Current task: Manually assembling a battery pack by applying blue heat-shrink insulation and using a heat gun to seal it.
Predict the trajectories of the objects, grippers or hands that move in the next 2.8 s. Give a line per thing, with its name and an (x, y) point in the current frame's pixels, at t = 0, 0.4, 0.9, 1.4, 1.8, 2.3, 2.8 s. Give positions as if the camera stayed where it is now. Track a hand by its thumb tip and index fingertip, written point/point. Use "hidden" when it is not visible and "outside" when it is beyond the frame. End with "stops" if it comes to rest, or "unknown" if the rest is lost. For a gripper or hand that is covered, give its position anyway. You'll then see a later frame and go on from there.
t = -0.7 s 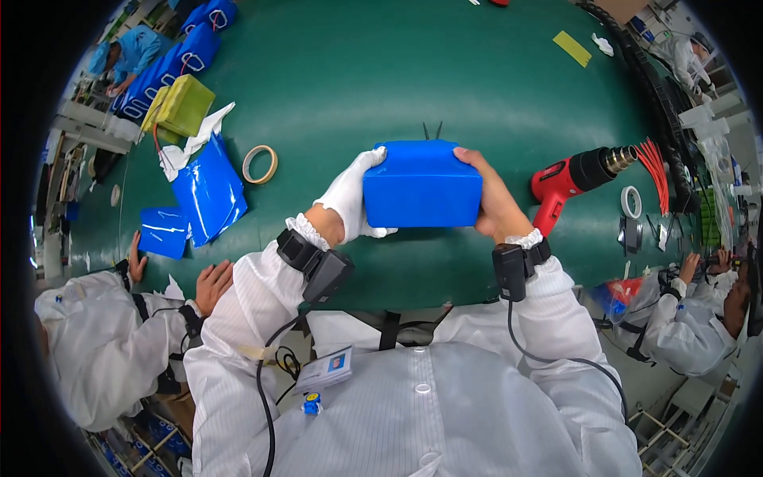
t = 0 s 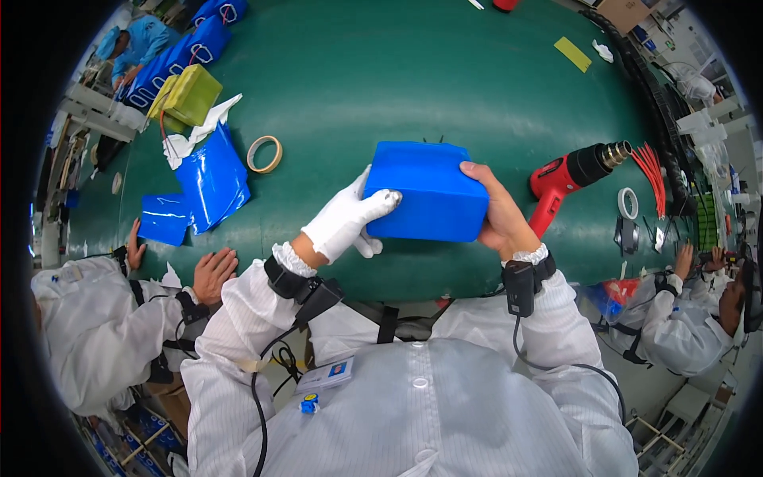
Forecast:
blue shrink-wrapped battery pack: (426, 193) (409, 185) (407, 201) (414, 199) (432, 209) (422, 182) (421, 179)
red and black heat gun: (563, 176) (563, 176) (563, 176) (563, 176) (563, 176) (618, 219) (646, 291)
left hand: (396, 187)/(387, 172) (374, 194)/(383, 171) (399, 240)/(371, 168) (412, 249)/(368, 188) (394, 231)/(453, 218) (403, 204)/(414, 149) (397, 203)/(411, 144)
right hand: (465, 160)/(443, 168) (445, 190)/(457, 156) (429, 236)/(438, 161) (491, 209)/(514, 182) (538, 199)/(534, 199) (591, 240)/(584, 236) (617, 346)/(618, 286)

